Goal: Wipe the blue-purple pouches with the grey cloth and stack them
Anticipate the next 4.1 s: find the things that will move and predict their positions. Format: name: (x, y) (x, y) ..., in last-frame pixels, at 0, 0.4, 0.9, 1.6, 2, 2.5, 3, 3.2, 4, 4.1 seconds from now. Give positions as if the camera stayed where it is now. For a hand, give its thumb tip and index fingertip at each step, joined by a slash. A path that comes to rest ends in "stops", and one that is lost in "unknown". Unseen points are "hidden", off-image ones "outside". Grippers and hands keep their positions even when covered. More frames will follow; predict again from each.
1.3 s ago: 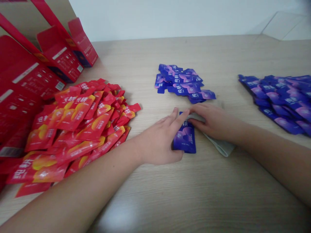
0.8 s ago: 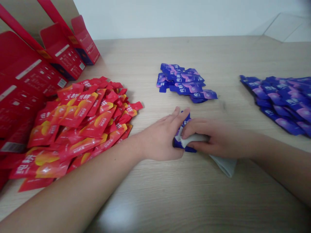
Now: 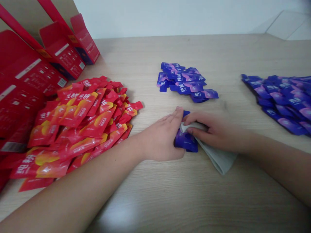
grey cloth: (219, 157) (218, 154) (221, 159) (220, 163) (220, 169) (223, 151) (224, 163) (223, 154) (220, 149) (217, 140)
blue-purple pouch: (186, 136) (187, 136) (186, 137) (186, 139) (183, 139) (187, 136) (186, 139) (187, 136) (186, 132) (187, 129)
left hand: (182, 150)/(185, 109) (181, 150)/(188, 110) (181, 149)/(192, 107) (181, 149)/(192, 107) (181, 149)/(192, 107) (182, 150)/(191, 109) (181, 149)/(192, 109) (181, 149)/(192, 109) (180, 147)/(190, 109) (191, 155)/(199, 130)
right hand: (189, 130)/(185, 127) (189, 128)/(184, 129) (193, 133)/(187, 131) (187, 133)/(181, 133) (187, 139)/(182, 138) (193, 124)/(186, 122) (187, 137)/(178, 137) (190, 128)/(183, 127) (191, 120)/(186, 117) (196, 111)/(192, 106)

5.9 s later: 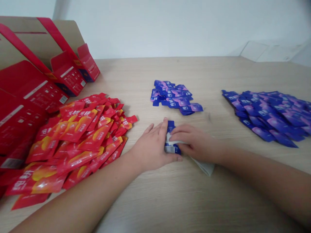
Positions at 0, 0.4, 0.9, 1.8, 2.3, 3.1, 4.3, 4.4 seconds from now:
grey cloth: (204, 165) (206, 169) (205, 159) (205, 166) (204, 160) (206, 162) (207, 158) (207, 154)
left hand: (181, 158)/(170, 120) (183, 160)/(173, 124) (181, 165)/(171, 123) (180, 160)/(172, 123) (180, 154)/(172, 122) (180, 151)/(171, 120) (180, 155)/(173, 123) (180, 155)/(173, 123)
right hand: (179, 142)/(170, 140) (173, 145)/(169, 148) (178, 134)/(175, 129) (176, 142)/(173, 137) (173, 139)/(170, 139) (176, 142)/(173, 140) (178, 136)/(174, 134) (179, 130)/(176, 128)

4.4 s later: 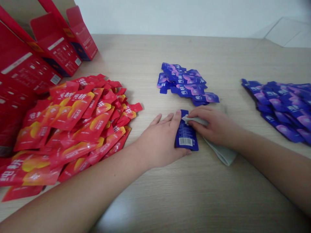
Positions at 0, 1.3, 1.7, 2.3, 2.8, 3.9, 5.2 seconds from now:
grey cloth: (224, 153) hidden hidden (272, 167) (223, 167) (225, 149) (227, 134)
left hand: (190, 151)/(184, 114) (189, 150)/(191, 129) (188, 147)/(185, 117) (190, 152)/(185, 121) (191, 152)/(186, 114) (188, 149)/(186, 113) (188, 157)/(178, 108)

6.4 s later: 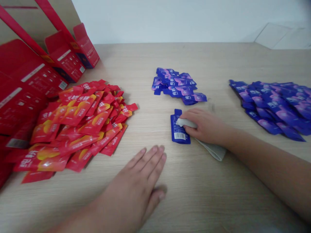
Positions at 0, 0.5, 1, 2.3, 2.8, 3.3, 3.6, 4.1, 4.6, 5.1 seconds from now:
grey cloth: (213, 150) (213, 150) (212, 149) (210, 151) (205, 151) (209, 153) (206, 155) (210, 150) (207, 152) (205, 149)
blue-purple pouch: (179, 128) (179, 128) (179, 128) (175, 131) stops
right hand: (184, 127)/(178, 121) (183, 127)/(178, 121) (184, 124)/(177, 121) (180, 124)/(175, 122) (180, 127)/(176, 123) (181, 125)/(176, 122) (180, 132)/(174, 129) (181, 124)/(173, 116) (178, 131)/(172, 127) (183, 125)/(174, 122)

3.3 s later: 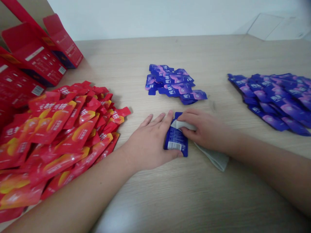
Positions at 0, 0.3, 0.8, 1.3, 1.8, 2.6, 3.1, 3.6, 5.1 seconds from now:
grey cloth: (215, 157) (212, 160) (216, 155) (213, 156) (209, 152) (213, 148) (213, 144) (213, 144) (216, 155)
blue-purple pouch: (176, 137) (176, 138) (176, 137) (174, 138) (175, 137) (166, 114) (221, 102) hidden hidden
blue-purple pouch: (194, 96) (194, 96) (194, 96) (194, 96) (194, 96) (194, 96) (194, 96) (194, 96) (170, 134)
left hand: (182, 154)/(174, 114) (182, 155)/(173, 114) (183, 155)/(173, 114) (182, 157)/(173, 115) (181, 158)/(171, 115) (156, 130)/(164, 118) (188, 159)/(193, 129) (182, 158)/(191, 136) (171, 131)/(166, 110)
right hand: (181, 128)/(176, 125) (182, 138)/(175, 134) (182, 129)/(172, 118) (179, 136)/(172, 131) (184, 129)/(174, 125) (185, 125)/(179, 116) (225, 103)/(215, 110) unknown

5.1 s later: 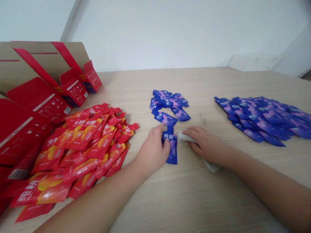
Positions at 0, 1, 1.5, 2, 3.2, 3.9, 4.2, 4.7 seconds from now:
grey cloth: (210, 163) (204, 175) (201, 154) (201, 154) (208, 166) (209, 166) (209, 167) (214, 177)
blue-purple pouch: (171, 146) (176, 149) (178, 150) (178, 150) (180, 152) (180, 151) (180, 151) (178, 148)
left hand: (171, 141)/(167, 125) (186, 170)/(176, 131) (187, 171)/(176, 136) (188, 171)/(176, 136) (185, 176)/(176, 132) (181, 169)/(176, 133) stops
right hand: (190, 142)/(181, 134) (178, 151)/(171, 147) unknown

